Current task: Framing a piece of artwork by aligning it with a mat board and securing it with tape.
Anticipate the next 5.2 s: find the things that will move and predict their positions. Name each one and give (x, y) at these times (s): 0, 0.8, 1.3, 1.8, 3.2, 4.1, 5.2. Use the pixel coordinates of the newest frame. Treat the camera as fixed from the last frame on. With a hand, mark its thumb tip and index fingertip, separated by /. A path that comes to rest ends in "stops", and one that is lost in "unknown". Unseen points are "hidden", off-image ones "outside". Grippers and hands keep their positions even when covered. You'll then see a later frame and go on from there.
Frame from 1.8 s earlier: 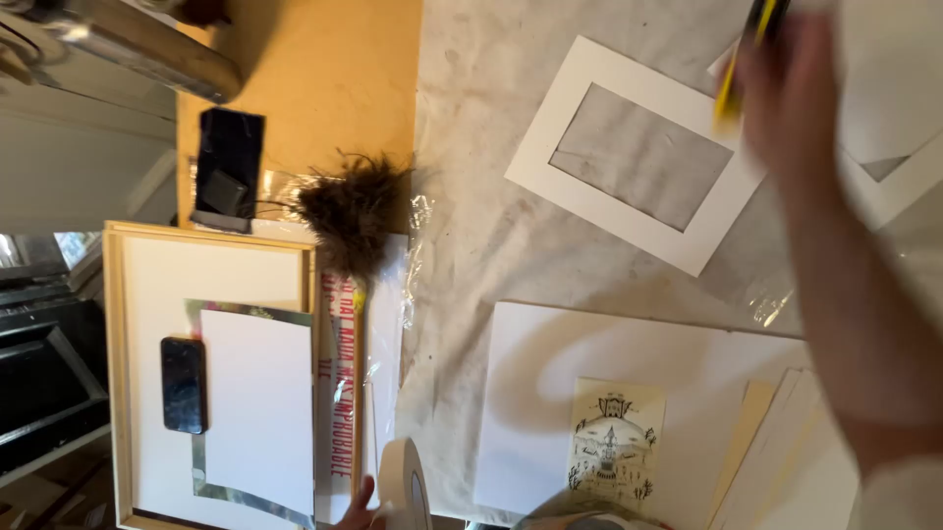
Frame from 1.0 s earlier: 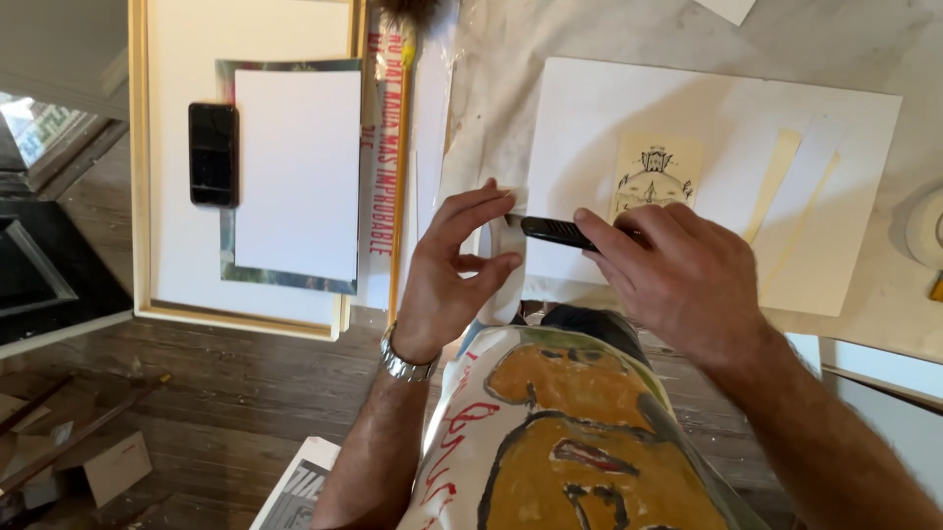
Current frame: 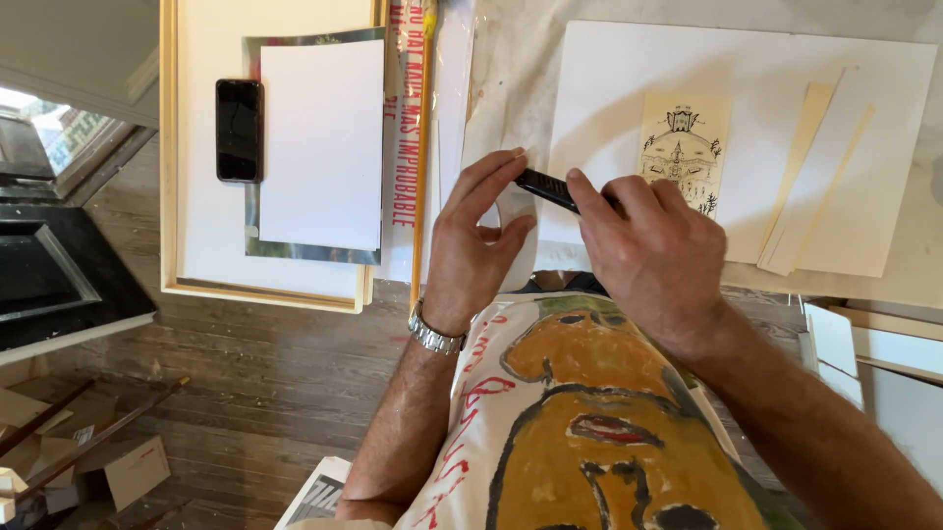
black and yellow utility knife: (567, 196) (656, 154) (706, 200) (842, 199) (825, 206) (799, 220) (796, 211)
white tape roll: (513, 236) (497, 227) (467, 193) (477, 195) stops
small piece of white tape: hidden hidden hidden (694, 172) (790, 179) (763, 195) (744, 201)
left hand: (523, 220)/(528, 158) (508, 215)/(487, 131) (521, 193)/(549, 140) (681, 188)/(664, 130) (635, 231)/(629, 205) (587, 315)/(579, 321) (721, 299)/(714, 269)
right hand: (592, 186)/(574, 174) (658, 168)/(669, 165) (703, 219)/(708, 211) (815, 205)/(818, 210) (792, 216)/(798, 190) (766, 228)/(775, 206) (758, 223)/(758, 207)

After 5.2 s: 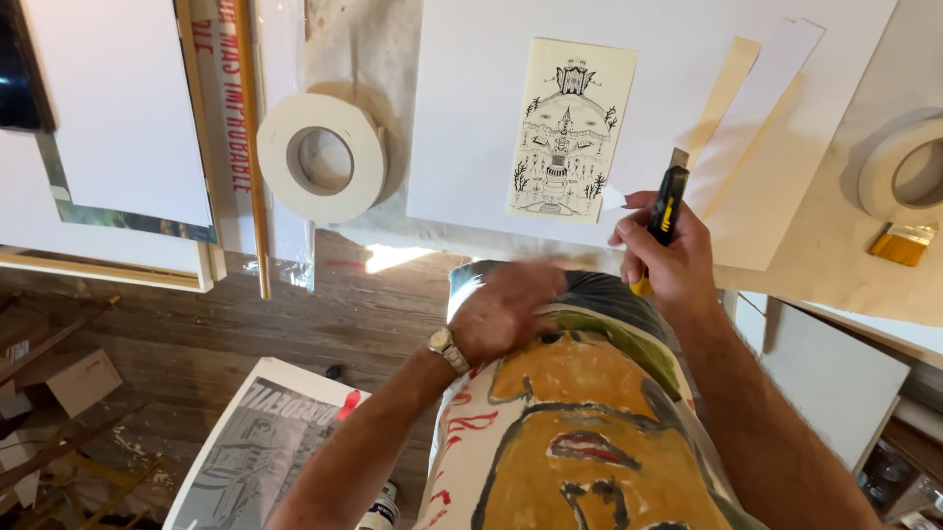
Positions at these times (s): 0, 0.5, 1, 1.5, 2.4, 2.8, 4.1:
black and yellow utility knife: (663, 218) (684, 194) (664, 197) (737, 215) (689, 99) (683, 103) (699, 122)
ink drawing on cream paper: (570, 130) (571, 131) (575, 140) (554, 129) (594, 128) stops
small piece of white tape: (613, 197) (654, 167) (638, 158) (688, 186) (632, 97) (628, 97) (639, 119)
left hand: (570, 309)/(568, 276) (518, 212)/(525, 180) (551, 238)/(538, 179) (487, 183)/(488, 183) (504, 253)/(495, 256) (455, 271)/(465, 235) (435, 310)/(430, 309)
right hand: (622, 227)/(628, 206) (632, 195)/(668, 174) (617, 194)/(652, 170) (706, 191)/(711, 195) (647, 99)/(648, 106) (642, 98)/(647, 99) (656, 120)/(660, 121)

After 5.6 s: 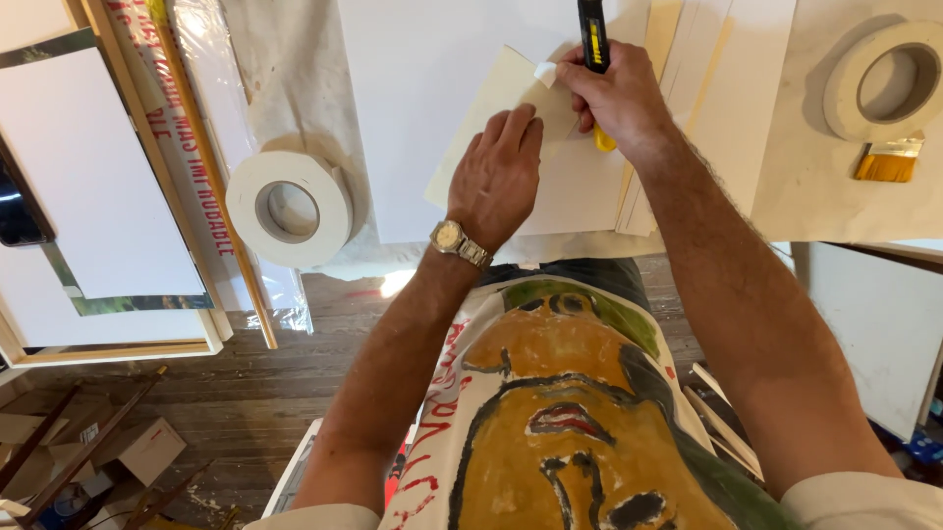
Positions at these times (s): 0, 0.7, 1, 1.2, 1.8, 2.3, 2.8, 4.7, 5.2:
black and yellow utility knife: (597, 59) (593, 59) (589, 59) (591, 58) (629, 74) (661, 74) (677, 76) (807, 117) (807, 117)
ink drawing on cream paper: (494, 115) (494, 115) (494, 115) (494, 115) (522, 142) (536, 143) (532, 152) (754, 47) (519, 104)
small piece of white tape: (545, 72) (546, 72) (544, 70) (548, 75) (562, 91) (561, 88) (540, 102) hidden (506, 20)
left hand: (530, 148)/(538, 129) (524, 134)/(542, 109) (538, 126)/(546, 101) (538, 121)/(549, 88) (537, 125)/(500, 26) (540, 102)/(513, 50) (524, 116)/(490, 72) outside (450, 176)/(456, 148)
right hand: (558, 68)/(563, 72) (562, 64)/(564, 71) (563, 68)/(561, 74) (562, 68)/(564, 78) (580, 90)/(583, 91) (605, 77)/(615, 46) (627, 97)/(644, 72) (649, 128)/(664, 125) (557, 148)/(572, 108)

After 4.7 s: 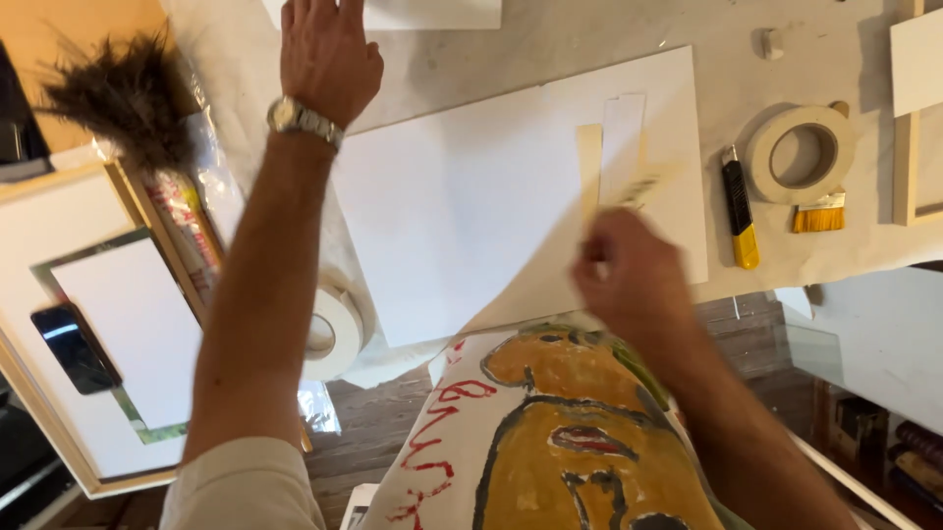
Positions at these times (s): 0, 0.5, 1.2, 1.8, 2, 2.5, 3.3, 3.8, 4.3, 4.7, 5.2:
ink drawing on cream paper: (637, 199) (480, 234) (484, 220) (490, 220) (477, 228) (457, 227) stops
small piece of white tape: hidden (462, 164) (472, 149) (489, 148) (471, 159) (450, 158) (450, 159) (450, 159) (450, 159) (450, 159) hidden
white window mat board: (405, 12) hidden hidden hidden hidden hidden hidden hidden hidden (544, 134) (493, 207)
bunch of white and cream paper strips: (619, 147) (619, 147) (619, 147) (619, 147) (619, 147) (619, 147) (603, 184) (520, 207) stops
left hand: (356, 48)/outside (435, 292)/(436, 270) (445, 266)/(423, 228) (476, 309)/(468, 280) (466, 314)/(456, 287) (455, 316)/(445, 291) (427, 324)/(404, 300) (403, 328)/(362, 315) (387, 317)/(352, 304) (404, 291)/(394, 268) (418, 273)/(422, 252)
right hand: (578, 254)/(588, 253) (518, 261)/(524, 229) (540, 272)/(542, 244) (534, 205)/(541, 181) (529, 220)/(534, 199) (518, 239)/(523, 220) (580, 212)/(589, 173) (475, 34)/(488, 43) unknown

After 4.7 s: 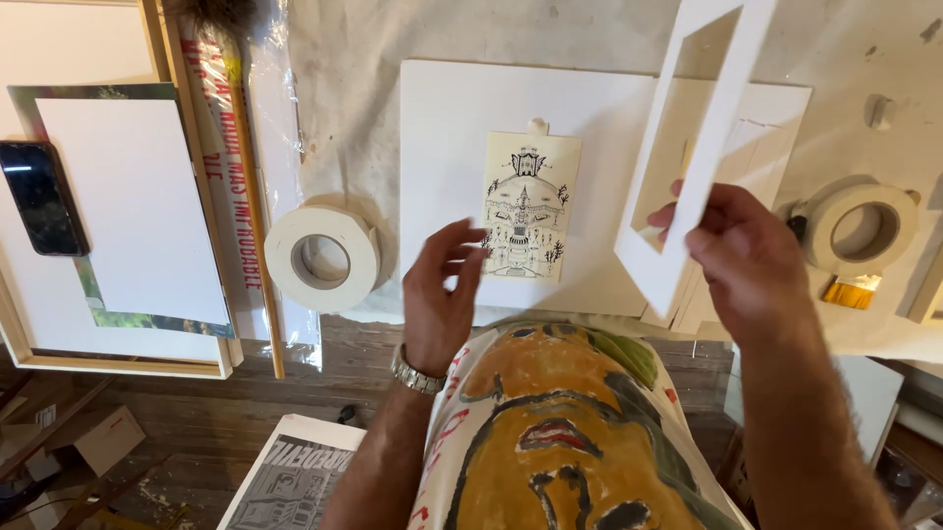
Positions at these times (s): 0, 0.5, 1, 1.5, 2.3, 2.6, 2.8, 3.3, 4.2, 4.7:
white window mat board: (693, 132) (620, 193) (747, 282) (535, 216) (533, 202) (533, 198) (534, 199) (533, 198) (531, 205) (531, 208)
left hand: (478, 251)/(472, 223) (518, 238)/(523, 217) (533, 392)/(549, 328) (442, 233)/(446, 199) (443, 257)/(446, 184) (444, 256)/(447, 181) (447, 254)/(448, 181) (451, 255)/(450, 182) (452, 259)/(451, 183) (454, 264)/(451, 192)
right hand: (688, 237)/(682, 192) (636, 278)/(687, 221) (862, 335)/(854, 303) (618, 255)/(626, 228) (601, 263)/(614, 208) (596, 259)/(615, 202) (592, 261)/(614, 205) (595, 263)/(610, 202) (596, 266)/(610, 205) (597, 269)/(611, 210)

